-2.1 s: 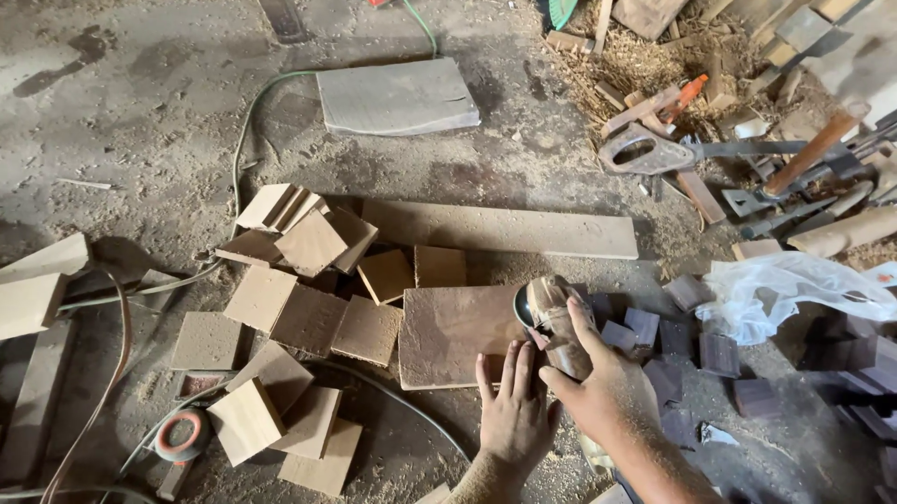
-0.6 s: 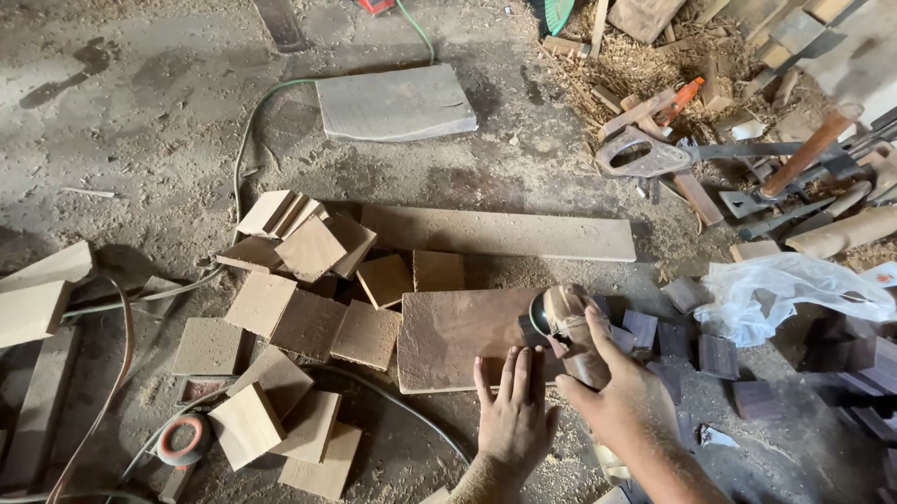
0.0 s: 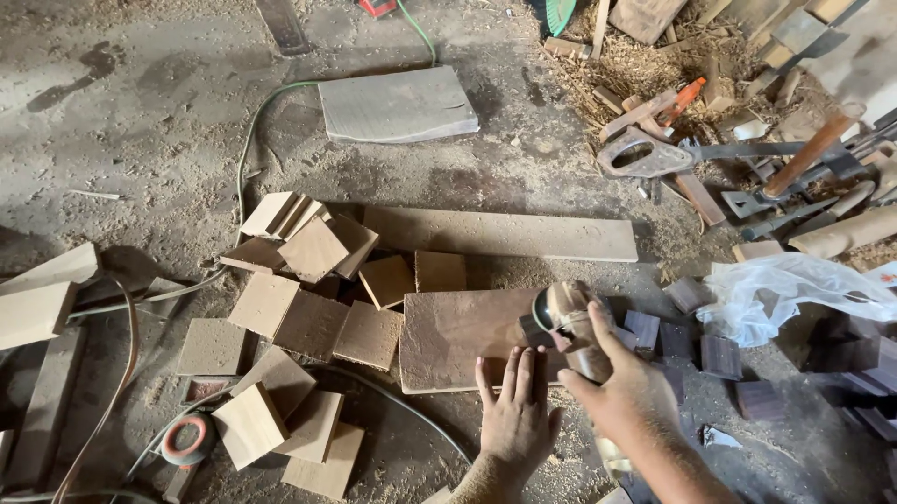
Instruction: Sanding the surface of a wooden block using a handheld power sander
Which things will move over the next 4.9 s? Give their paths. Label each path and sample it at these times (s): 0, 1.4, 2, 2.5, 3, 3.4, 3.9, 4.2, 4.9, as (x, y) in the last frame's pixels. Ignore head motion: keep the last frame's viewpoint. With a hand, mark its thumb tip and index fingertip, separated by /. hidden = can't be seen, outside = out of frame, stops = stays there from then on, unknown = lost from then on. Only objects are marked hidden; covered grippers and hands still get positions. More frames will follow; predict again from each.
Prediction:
dusty angle grinder with sanding disc: (589, 361) (617, 373) (594, 370) (602, 368) (577, 369) (620, 365) (682, 384) (716, 395) (755, 397)
small dark purple wooden block: (538, 337) (555, 342) (548, 343) (551, 342) (555, 341) (558, 341) (549, 333) (555, 333) (620, 361)
left hand: (563, 407)/(540, 352) (580, 409)/(546, 352) (578, 417)/(551, 357) (578, 417)/(552, 358) (573, 416)/(553, 365) (583, 413)/(555, 354) (563, 345)/(515, 309) (553, 331)/(551, 331) (602, 371)/(611, 309)
right hand: (564, 373)/(601, 303) (593, 391)/(642, 321) (570, 389)/(609, 315) (576, 384)/(616, 312) (559, 389)/(584, 316) (595, 378)/(637, 307) (652, 393)/(724, 328) (695, 408)/(753, 355) (754, 392)/(767, 355)

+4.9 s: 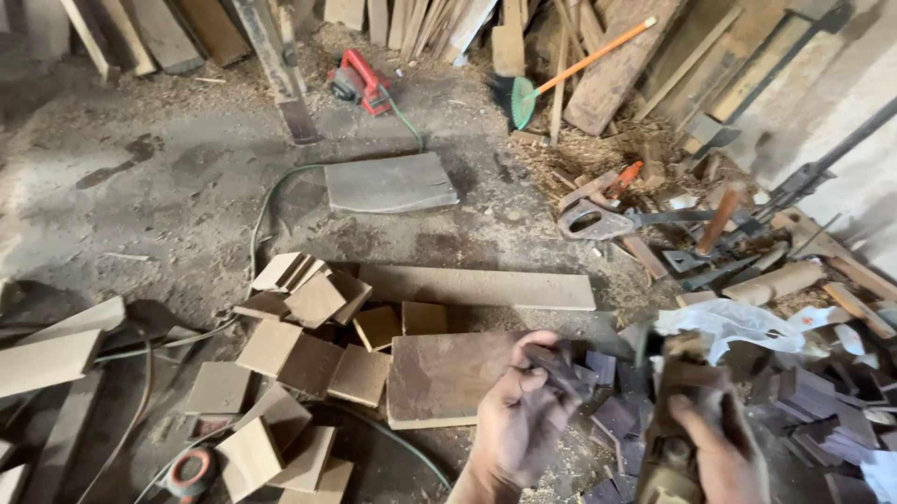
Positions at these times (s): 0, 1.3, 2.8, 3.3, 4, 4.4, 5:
dusty angle grinder with sanding disc: (684, 417) (683, 417) (711, 436) (658, 422) (561, 383) stops
small dark purple wooden block: (556, 372) (552, 411) hidden hidden hidden hidden hidden
left hand: (542, 380)/(549, 333) (514, 367)/(591, 376) outside/(592, 456) (521, 371)/(524, 366) (522, 371)/(509, 364) (510, 370)/(504, 367) (510, 370)/(502, 367)
right hand: (681, 411)/(691, 381) (701, 395)/(695, 373) (730, 426)/(694, 413) (654, 422)/(647, 398) (553, 417)/(566, 343) (544, 415)/(558, 342) (546, 409)/(560, 334)

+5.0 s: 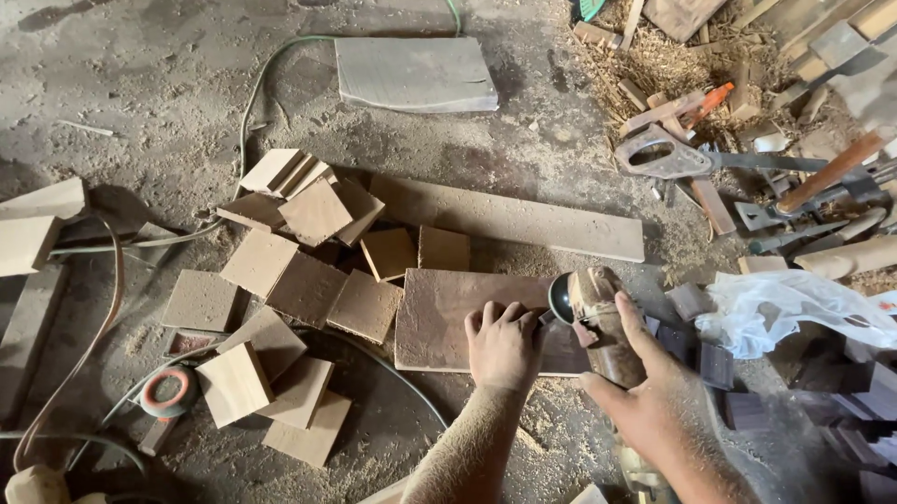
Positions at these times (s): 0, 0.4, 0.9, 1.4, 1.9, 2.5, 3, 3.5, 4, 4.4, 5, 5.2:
dusty angle grinder with sanding disc: (612, 353) (610, 360) (608, 358) (611, 356) (614, 355) (658, 357) (669, 361) (640, 369) (611, 369) (624, 369) (677, 374) (654, 374)
left hand: (546, 323)/(535, 317) (548, 325)/(534, 320) (550, 322)/(537, 318) (550, 322)/(540, 317) (548, 324)/(540, 318) (545, 317)/(528, 324) (543, 322)/(528, 309) (558, 319)/(552, 311) (558, 317)/(544, 320) (556, 320)/(545, 313) (548, 323)/(541, 306) (562, 322)/(551, 325)
right hand: (593, 382)/(627, 297) (588, 390)/(627, 301) (587, 386)/(621, 302) (590, 384)/(627, 302) (589, 379)/(625, 296) (626, 381)/(685, 301) (636, 386)/(691, 305) (615, 398)/(661, 314) (589, 398)/(620, 312) (599, 392)/(637, 310) (643, 393)/(712, 319) (622, 400)/(686, 316)

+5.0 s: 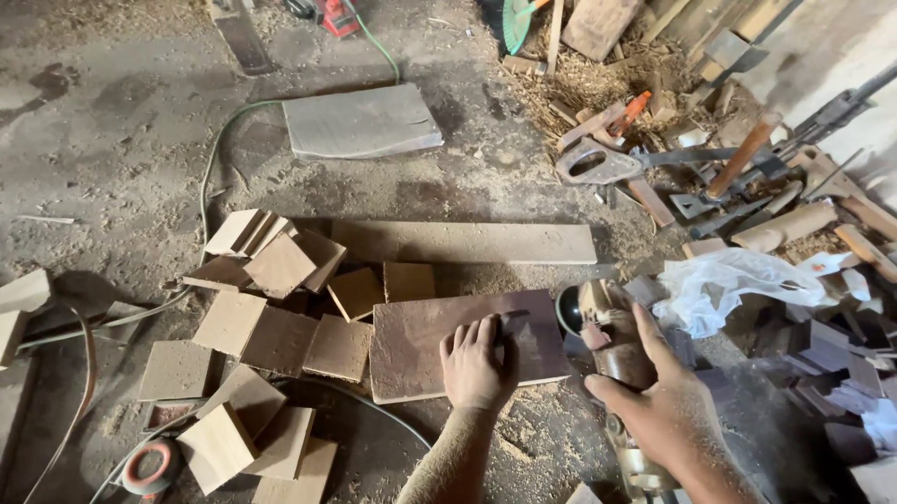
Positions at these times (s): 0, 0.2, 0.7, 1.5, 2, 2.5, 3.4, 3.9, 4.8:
dusty angle grinder with sanding disc: (622, 364) (601, 367) (571, 373) (586, 363) (591, 365) (566, 377) (611, 371) (577, 380) (600, 368)
left hand: (507, 337)/(499, 322) (518, 333)/(511, 339) (518, 335)/(506, 336) (515, 340)/(508, 336) (517, 338)/(508, 338) (517, 334)/(506, 342) (511, 339)/(511, 336) (524, 338)/(514, 335) (524, 341)/(519, 340)
right hand: (594, 387)/(644, 308) (576, 397)/(620, 309) (557, 404)/(573, 321) (573, 394)/(591, 308) (569, 391)/(610, 308) (551, 409)/(565, 322) (582, 395)/(632, 315) (558, 411)/(582, 324) (578, 393)/(621, 311)

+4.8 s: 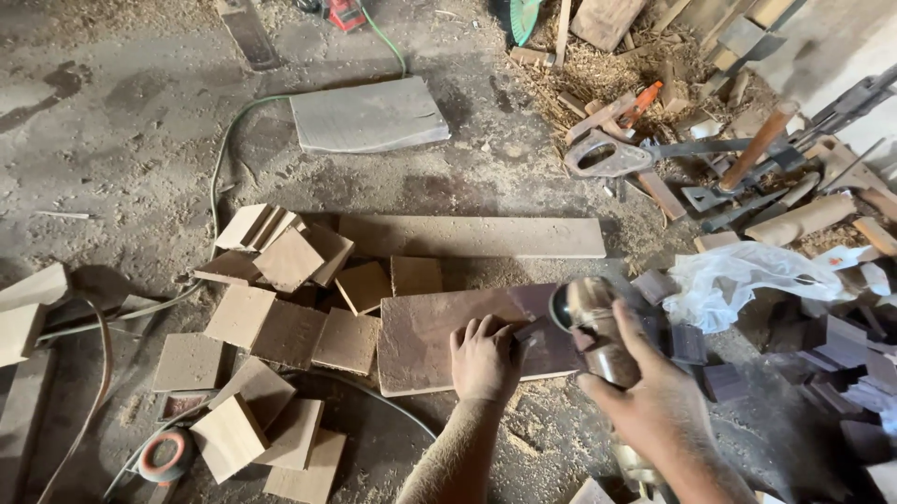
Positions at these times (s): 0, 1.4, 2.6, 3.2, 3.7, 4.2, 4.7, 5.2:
dusty angle grinder with sanding disc: (608, 360) (635, 379) (576, 362) (569, 362) (570, 366) (554, 372) (596, 365) (632, 381)
small dark purple wooden block: (527, 333) (515, 328) (530, 338) (527, 337) (527, 341) (526, 355) (536, 341) (542, 332)
left hand: (532, 333)/(526, 331) (511, 332)/(513, 315) (540, 400)/(530, 351) (540, 403)/(527, 354) (540, 403)/(526, 354) (536, 400)/(527, 358) (537, 404)/(529, 356) (554, 341)/(529, 323)
right hand: (585, 385)/(631, 303) (611, 400)/(660, 336) (556, 382)/(593, 309) (547, 379)/(581, 310) (550, 387)/(580, 316) (541, 397)/(562, 320) (577, 388)/(611, 313) (607, 407)/(656, 332)

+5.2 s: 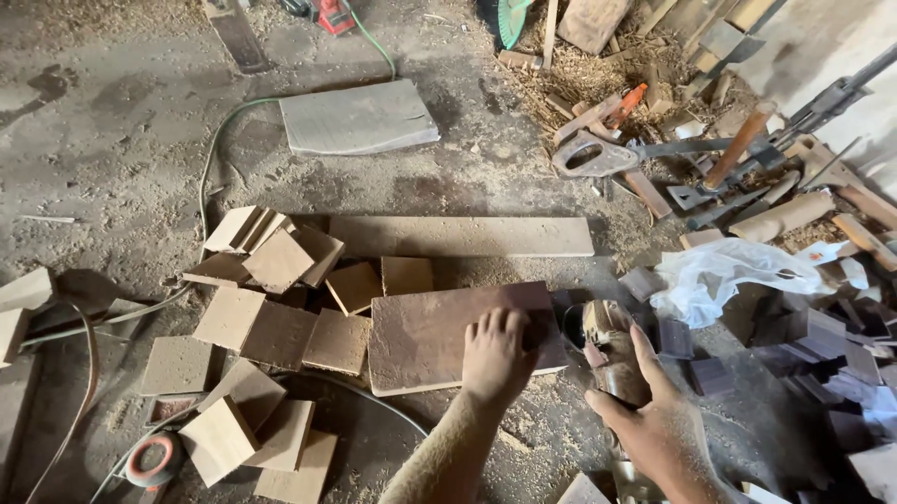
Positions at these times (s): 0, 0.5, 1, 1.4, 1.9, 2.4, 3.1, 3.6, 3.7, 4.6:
dusty angle grinder with sanding disc: (619, 378) (614, 374) (578, 359) (563, 359) (560, 359) (552, 360) (567, 356) (616, 367) (621, 369) (575, 355)
small dark purple wooden block: (533, 332) (514, 334) (525, 334) (521, 335) (519, 337) (520, 345) (520, 333) (526, 333) stops
left hand: (545, 341)/(520, 323) (538, 354)/(526, 315) (555, 403)/(530, 348) (548, 407)/(527, 350) (545, 409)/(525, 351) (546, 410)/(522, 360) (547, 409)/(524, 349) (523, 337)/(494, 309) (529, 336)/(519, 307) (551, 395)/(527, 343)
right hand: (596, 403)/(642, 329) (588, 400)/(632, 329) (557, 382)/(597, 309) (543, 380)/(575, 308) (543, 379)/(568, 306) (539, 381)/(558, 305) (552, 373)/(571, 303) (592, 389)/(638, 316) (595, 390)/(643, 317) (558, 377)/(590, 303)

